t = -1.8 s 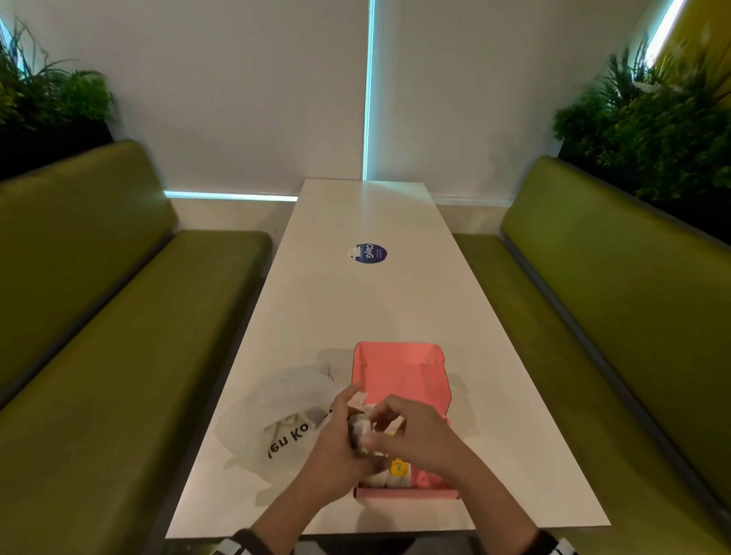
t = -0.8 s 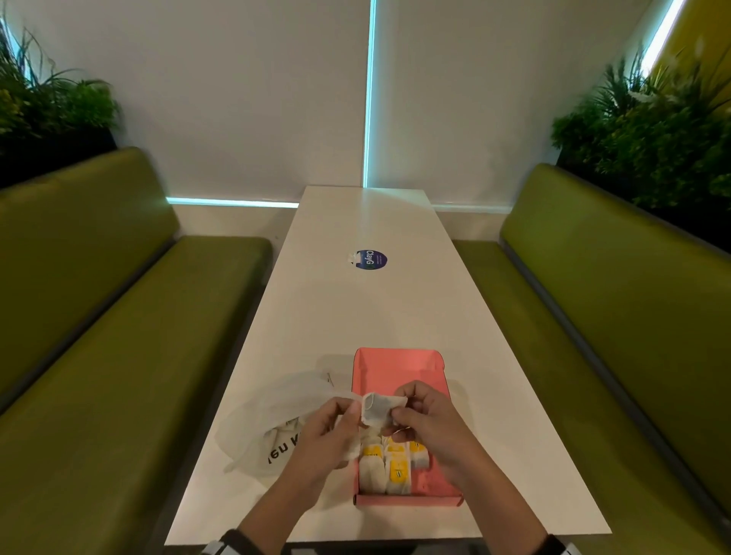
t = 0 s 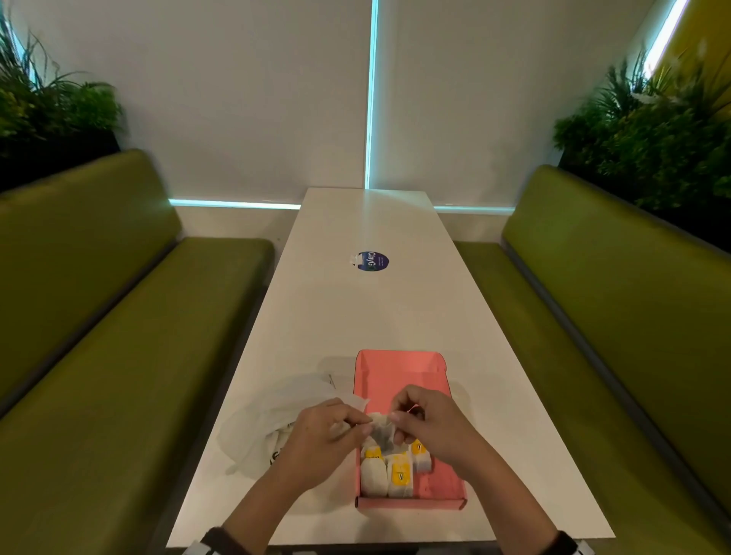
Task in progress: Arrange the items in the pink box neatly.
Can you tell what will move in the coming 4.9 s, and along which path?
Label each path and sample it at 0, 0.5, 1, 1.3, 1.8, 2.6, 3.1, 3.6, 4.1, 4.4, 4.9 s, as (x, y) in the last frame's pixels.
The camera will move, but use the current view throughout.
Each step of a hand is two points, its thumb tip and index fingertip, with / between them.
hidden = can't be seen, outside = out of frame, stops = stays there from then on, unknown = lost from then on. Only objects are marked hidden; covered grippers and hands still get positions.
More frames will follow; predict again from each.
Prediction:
white tea bag with yellow tag: (383, 430) (404, 381) (390, 415) (392, 405) (381, 415) (368, 407) (375, 410) (366, 405) (377, 403) (377, 404) (374, 396)
left hand: (369, 425)/(375, 426) (366, 410)/(368, 416) (365, 403)/(360, 398) (368, 415)/(364, 409) (383, 417)/(381, 409) (363, 399)/(365, 406) (372, 406)/(374, 412) (362, 397)/(363, 394) (373, 404)/(372, 386) (374, 397)/(378, 394) (364, 389)/(372, 398)
right hand: (392, 415)/(392, 417) (414, 372)/(418, 384) (393, 410)/(400, 415) (398, 391)/(400, 396) (385, 408)/(388, 413) (395, 414)/(387, 410) (382, 411)/(388, 415) (386, 407)/(385, 422) (372, 411)/(365, 391) (372, 424)/(373, 405) (370, 411)/(379, 412)

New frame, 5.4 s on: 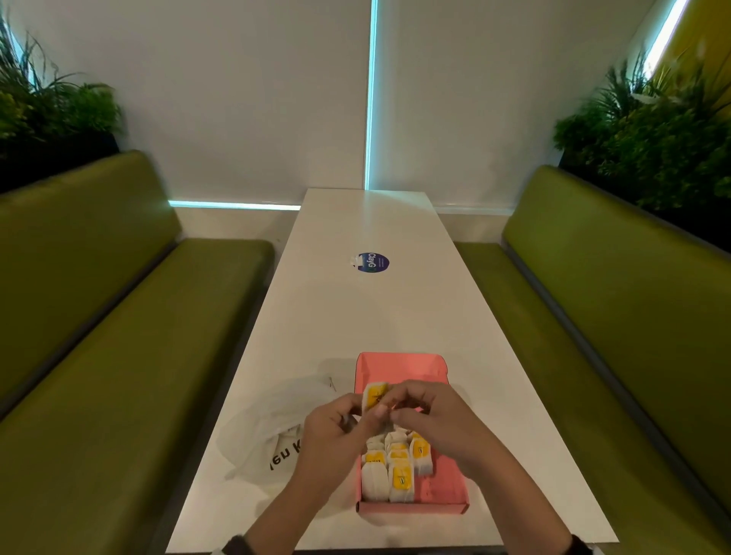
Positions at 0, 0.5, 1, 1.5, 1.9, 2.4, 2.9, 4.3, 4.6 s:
white tea bag with yellow tag: (375, 398) (389, 409) (421, 409) (428, 476) (421, 471) stops
white tea bag with yellow tag: hidden hidden hidden hidden hidden hidden (355, 429) (419, 376) (418, 380)
left hand: (380, 405)/(382, 416) (387, 418)/(395, 419) (391, 461)/(390, 444) (391, 502)/(390, 491) (389, 499)/(391, 487) (388, 497)/(393, 488) (351, 431)/(361, 402) (374, 418)/(362, 386) (357, 403)/(362, 390)
right hand: (388, 414)/(378, 407) (393, 401)/(397, 396) (426, 405)/(431, 410) (438, 459)/(432, 464) (433, 444)/(422, 438) (423, 467)/(415, 466) (415, 438)/(401, 423) (423, 371)/(425, 382) (403, 387)/(413, 400)

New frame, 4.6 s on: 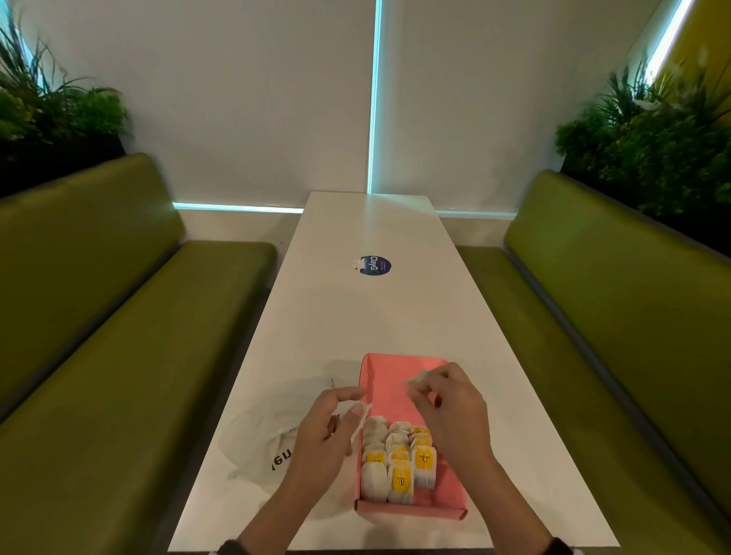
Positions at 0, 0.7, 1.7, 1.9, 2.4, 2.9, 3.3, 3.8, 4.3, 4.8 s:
white tea bag with yellow tag: (419, 381) (378, 438) (391, 422) (396, 420) (398, 425) (400, 424) (396, 426) (393, 405) (391, 399) (389, 414)
left hand: (359, 404)/(364, 391) (395, 450)/(393, 432) (379, 425)/(383, 427) (382, 425)/(389, 431) (381, 422)/(386, 426) (371, 435)/(379, 434) (367, 422)/(386, 416) (375, 426)/(383, 407) (391, 427)/(385, 396) (395, 424)/(394, 404)
right hand: (404, 389)/(414, 401) (381, 434)/(390, 435) (393, 417)/(395, 419) (384, 432)/(391, 420) (392, 429)/(401, 429) (386, 432)/(398, 429) (382, 433)/(388, 428) (397, 406)/(396, 401) (397, 393)/(395, 391) (387, 408)/(394, 406)

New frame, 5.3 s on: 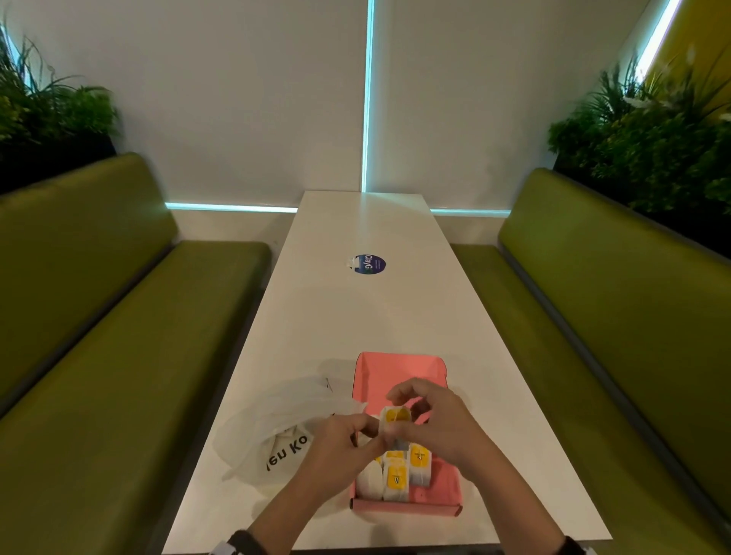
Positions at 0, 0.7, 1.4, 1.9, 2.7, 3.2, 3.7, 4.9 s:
white tea bag with yellow tag: (395, 421) (417, 478) hidden hidden (428, 487) stops
white tea bag with yellow tag: hidden hidden hidden hidden (379, 441) (396, 421) (375, 440) (401, 426)
left hand: (396, 432)/(394, 441) (383, 491)/(381, 488) (382, 491)/(384, 484) (369, 450)/(383, 449) (399, 448)/(379, 393) (393, 438)/(380, 403) (371, 445)/(370, 433) (385, 418)/(387, 396)
right hand: (384, 425)/(390, 407) (426, 463)/(422, 474) (418, 467)/(412, 462) (402, 484)/(413, 480) (387, 436)/(391, 436) (425, 398)/(427, 401) (414, 449)/(422, 452) (405, 418)/(413, 426)

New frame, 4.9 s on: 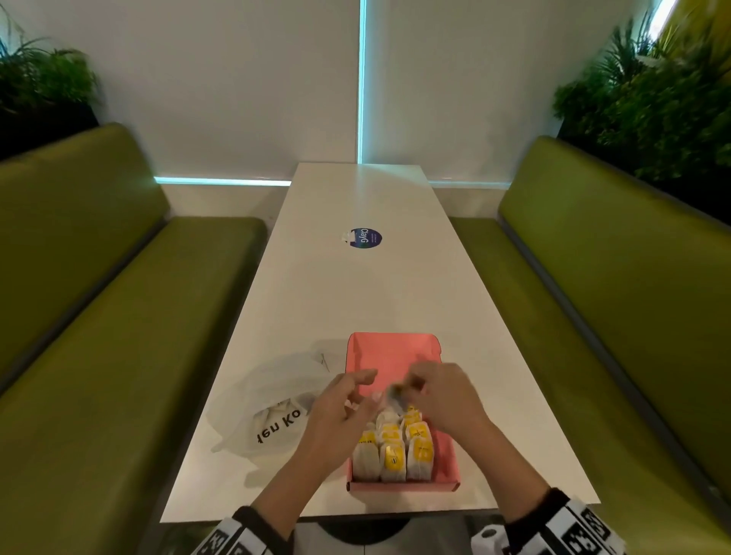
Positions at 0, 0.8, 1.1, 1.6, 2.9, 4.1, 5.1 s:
white tea bag with yellow tag: (394, 398) (391, 397) (396, 396) (391, 393) (394, 373) (402, 399) (400, 383)
left hand: (378, 391)/(379, 369) (381, 397)/(383, 396) (398, 412)/(383, 381) (386, 408)/(388, 405) (362, 399)/(370, 398) (397, 389)/(401, 388) (395, 376)/(398, 371)
right hand: (398, 390)/(406, 398) (389, 411)/(399, 406) (395, 402)/(399, 401) (394, 407)/(396, 396) (398, 376)/(400, 374) (404, 412)/(419, 389) (396, 398)/(404, 397)

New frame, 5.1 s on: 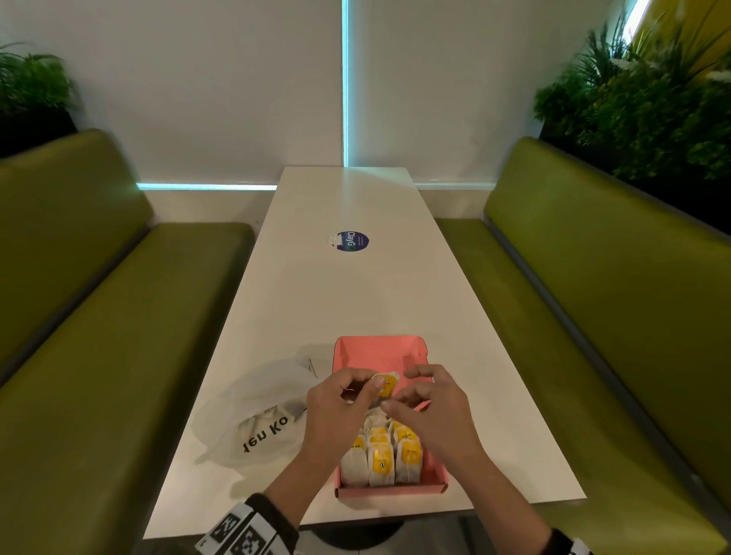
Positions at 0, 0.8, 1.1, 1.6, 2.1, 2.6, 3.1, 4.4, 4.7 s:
white tea bag with yellow tag: (385, 387) (433, 435) (426, 465) (409, 468) (407, 468) (404, 470) (401, 472) hidden hidden
left hand: (380, 380)/(382, 374) (404, 449)/(409, 421) (399, 453)/(401, 424) (392, 484)/(386, 445) (398, 474)/(390, 434) (371, 469)/(384, 434) (377, 479)/(382, 443) (377, 479)/(383, 431) (383, 483)/(384, 427)
right hand: (381, 402)/(389, 401) (431, 438)/(440, 431) (430, 458)/(431, 456) (408, 466)/(404, 464) (416, 453)/(412, 449) (412, 437)/(409, 423) (407, 454)/(403, 436) (385, 438)/(397, 423) (392, 433)/(395, 425)

